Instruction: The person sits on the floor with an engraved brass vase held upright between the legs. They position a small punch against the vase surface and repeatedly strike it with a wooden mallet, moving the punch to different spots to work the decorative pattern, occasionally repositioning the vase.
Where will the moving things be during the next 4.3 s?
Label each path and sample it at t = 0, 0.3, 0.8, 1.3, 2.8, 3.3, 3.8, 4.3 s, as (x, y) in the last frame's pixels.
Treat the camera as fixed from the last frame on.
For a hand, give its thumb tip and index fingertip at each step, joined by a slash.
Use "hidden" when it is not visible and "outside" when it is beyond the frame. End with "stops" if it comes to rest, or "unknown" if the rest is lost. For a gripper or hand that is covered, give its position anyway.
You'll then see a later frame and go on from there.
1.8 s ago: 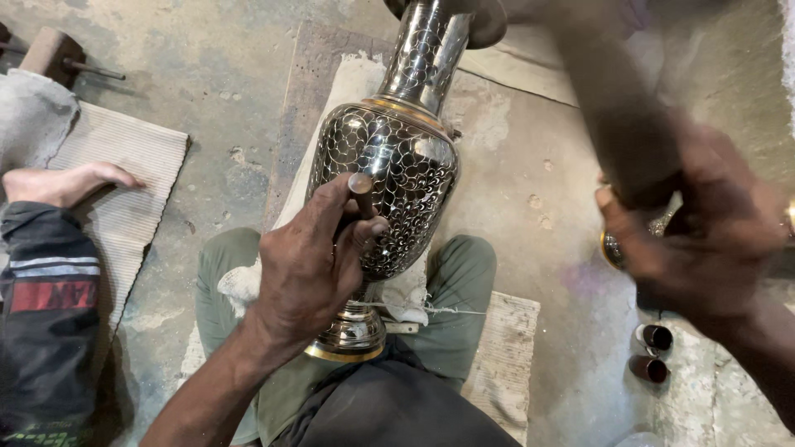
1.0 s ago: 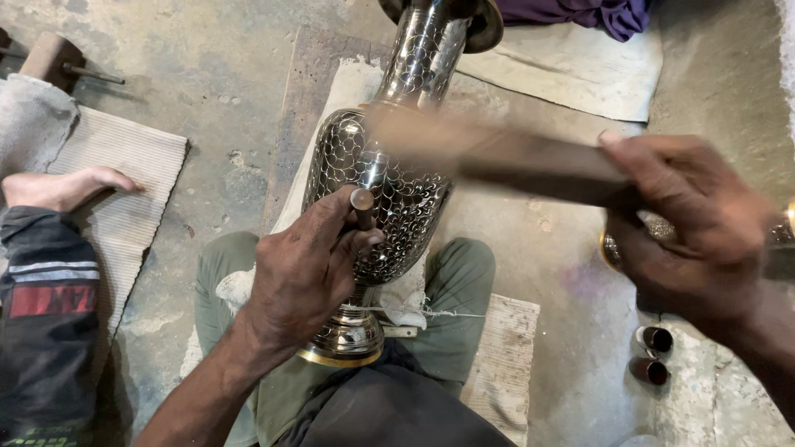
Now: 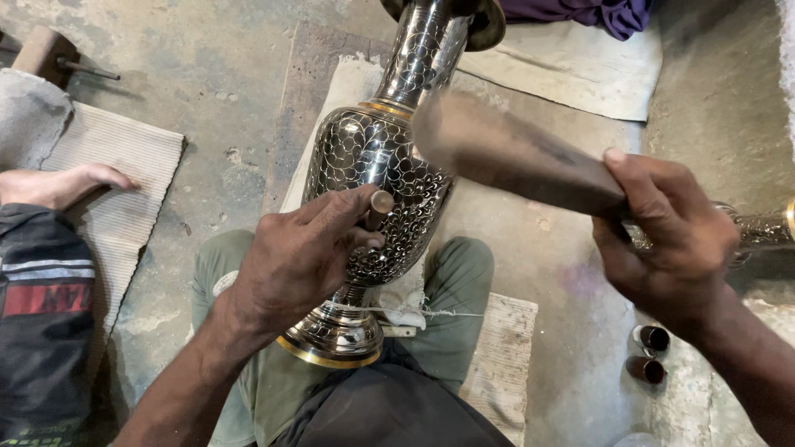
wooden mallet stick: (540, 168) (524, 189) (577, 107) (533, 165) (517, 157) (573, 118) (605, 91) (614, 88)
small metal punch: (375, 215) (375, 213) (381, 191) (366, 197) (372, 196) (374, 189) (383, 186) (385, 187)
left hand: (337, 237)/(376, 184) (353, 226)/(379, 180) (379, 221)/(376, 168) (374, 218)/(363, 157) (373, 220)/(379, 170) (376, 211)/(378, 159) (386, 207)/(386, 155) (387, 213)/(382, 158)
right hand: (610, 204)/(601, 165) (617, 207)/(605, 167) (611, 196)/(618, 139) (622, 204)/(627, 145) (613, 186)/(592, 138) (617, 181)/(628, 132) (625, 183)/(646, 120) (628, 184)/(628, 124)

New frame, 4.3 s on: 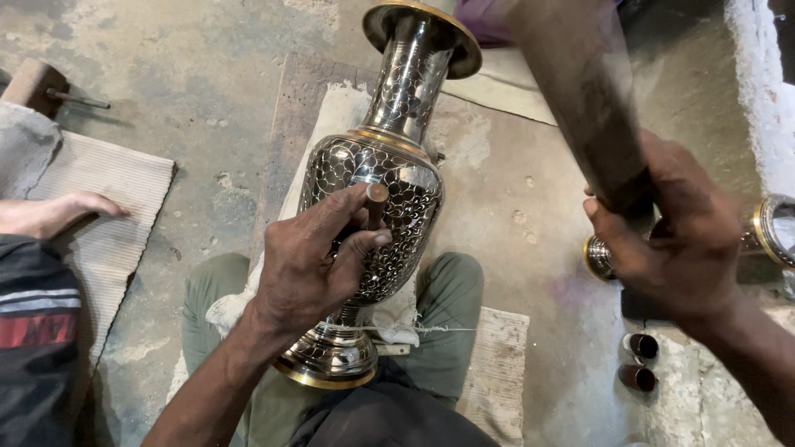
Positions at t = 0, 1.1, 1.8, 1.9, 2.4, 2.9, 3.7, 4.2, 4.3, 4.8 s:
wooden mallet stick: (586, 112) (516, 178) (525, 162) (527, 154) (509, 137) (531, 92) (522, 116) (511, 156) (507, 157) (513, 151)
small metal punch: (375, 209) (379, 210) (362, 202) (357, 200) (364, 196) (367, 195) (373, 197) (374, 195) (374, 194) (370, 185)
left hand: (378, 234)/(372, 182) (382, 235)/(384, 178) (380, 219)/(365, 173) (378, 219)/(364, 180) (379, 216)/(365, 171) (376, 215)/(367, 170) (379, 219)/(374, 174) (377, 217)/(372, 172) (379, 217)/(372, 174) (382, 211)/(373, 175)
right hand: (605, 200)/(601, 145) (605, 202)/(597, 155) (632, 182)/(594, 136) (633, 183)/(604, 130) (617, 169)/(575, 112) (619, 174)/(597, 120) (604, 185)/(587, 130) (608, 167)/(577, 127) (611, 168)/(581, 122) (625, 177)/(584, 131)

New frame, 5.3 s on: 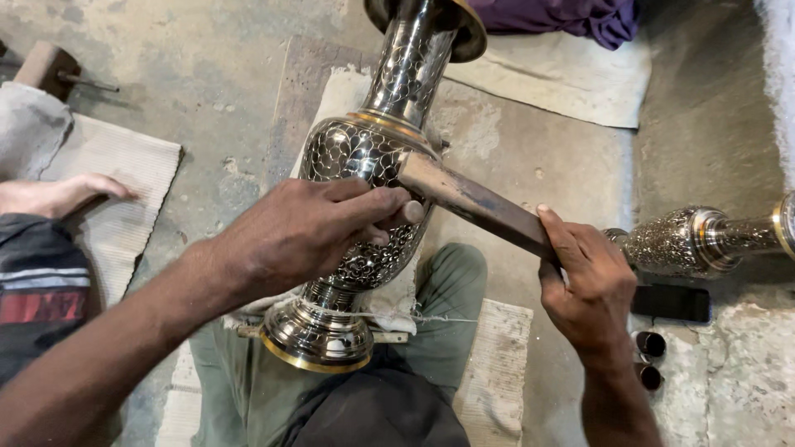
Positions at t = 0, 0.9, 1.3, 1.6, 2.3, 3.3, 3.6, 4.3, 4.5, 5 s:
wooden mallet stick: (488, 214) (533, 231) (510, 221) (587, 225) (514, 233) (557, 206) (592, 206) (631, 169) (604, 188) (515, 208)
small metal punch: (397, 217) (400, 216) (401, 218) (401, 220) (402, 223) (397, 193) (395, 189) (399, 192) stops
left hand: (378, 234)/(405, 203) (381, 237)/(401, 204) (383, 236)/(403, 209) (382, 234)/(405, 208) (368, 225)/(404, 210) (374, 217)/(396, 174) (361, 212)/(395, 163) (376, 206)/(403, 171) (371, 209)/(400, 178) (376, 205)/(402, 184)
right hand: (546, 256)/(545, 209) (547, 258)/(567, 221) (543, 259)/(564, 223) (556, 262)/(581, 226) (559, 257)/(573, 226) (565, 240)/(578, 204) (579, 237)/(604, 193) (577, 233)/(601, 193) (578, 239)/(598, 195) (579, 241)/(591, 203)

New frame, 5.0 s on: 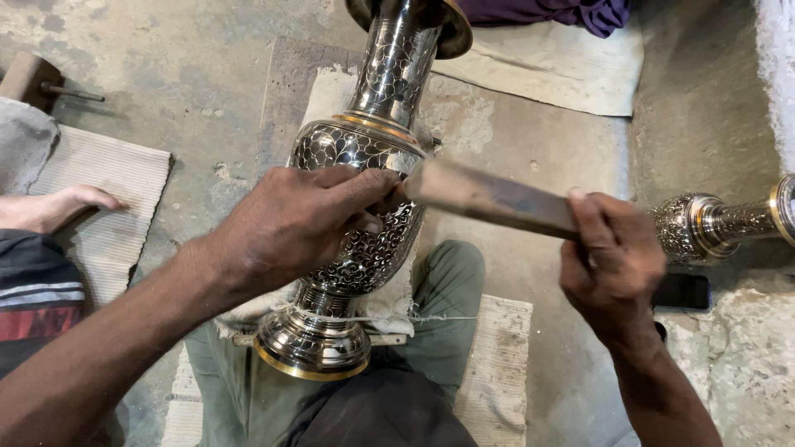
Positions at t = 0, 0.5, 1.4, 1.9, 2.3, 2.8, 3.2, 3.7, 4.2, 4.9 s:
wooden mallet stick: (509, 205) (522, 190) (553, 203) (510, 204) (549, 214) (511, 205) (551, 174) (510, 179) (564, 181) (529, 194)
small metal punch: (393, 199) (396, 183) (395, 198) (397, 200) (398, 203) (388, 185) (394, 177) (392, 178) (398, 187) (402, 191)
left hand: (367, 208)/(392, 186) (367, 202)/(391, 174) (374, 218)/(398, 184) (377, 222)/(397, 196) (378, 223)/(404, 194) (360, 190)/(392, 181) (380, 205)/(393, 169) (356, 198)/(395, 166) (375, 209)/(394, 184) (381, 217)/(404, 176)
right hand: (576, 235)/(585, 197) (577, 231)/(580, 190) (567, 227)/(591, 202) (568, 231)/(573, 209) (573, 234)/(600, 204) (578, 237)/(584, 204) (577, 225)/(606, 183) (564, 217)/(586, 171) (573, 215)/(590, 176) (578, 214)/(603, 173)

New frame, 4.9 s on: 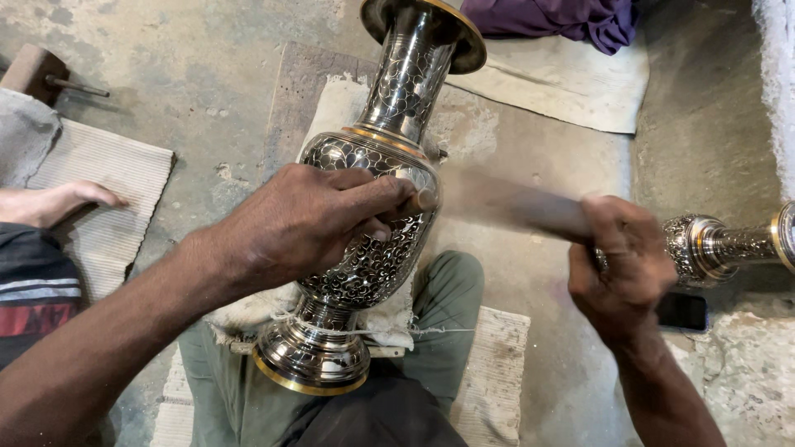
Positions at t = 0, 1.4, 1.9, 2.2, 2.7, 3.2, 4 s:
wooden mallet stick: (534, 211) (676, 163) (568, 205) (562, 205) (576, 198) (565, 200) (607, 147)
small metal punch: (409, 205) (409, 187) (409, 185) (411, 188) (414, 190) (418, 190) (414, 168)
left hand: (386, 230)/(412, 190) (385, 213)/(412, 177) (380, 209)/(422, 171) (394, 212)/(424, 177) (396, 213)/(427, 181) (399, 215)/(434, 180) (403, 199)/(425, 154)
right hand: (583, 233)/(610, 195) (591, 232)/(621, 196) (573, 229)/(590, 195) (566, 234)/(585, 201) (574, 226)/(593, 196) (585, 233)/(601, 192) (599, 218)/(625, 167)

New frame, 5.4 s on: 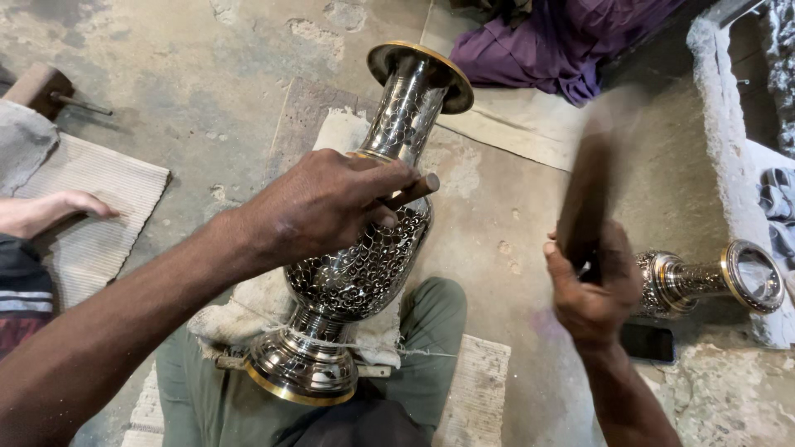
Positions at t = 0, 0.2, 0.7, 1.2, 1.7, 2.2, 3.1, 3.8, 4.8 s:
wooden mallet stick: (589, 192) (579, 199) (521, 208) (560, 203) (570, 200) (601, 211) (533, 202) (595, 195) (535, 198)
small metal punch: (411, 192) (411, 194) (417, 195) (418, 194) (417, 179) (419, 186) (422, 190) (425, 193) (429, 175)
left hand: (405, 219)/(431, 181) (403, 217)/(436, 179) (396, 219)/(425, 186) (398, 217)/(434, 183) (402, 207)/(410, 177) (403, 208)/(429, 177) (401, 207)/(425, 181) (394, 198)/(445, 182) (403, 197)/(421, 173)
right hand: (560, 246)/(582, 208) (561, 249)/(584, 210) (560, 247)/(582, 210) (568, 240)/(593, 201) (576, 236)/(595, 199) (565, 245)/(584, 220) (560, 242)/(580, 212) (568, 244)/(595, 209) (575, 247)/(598, 209)

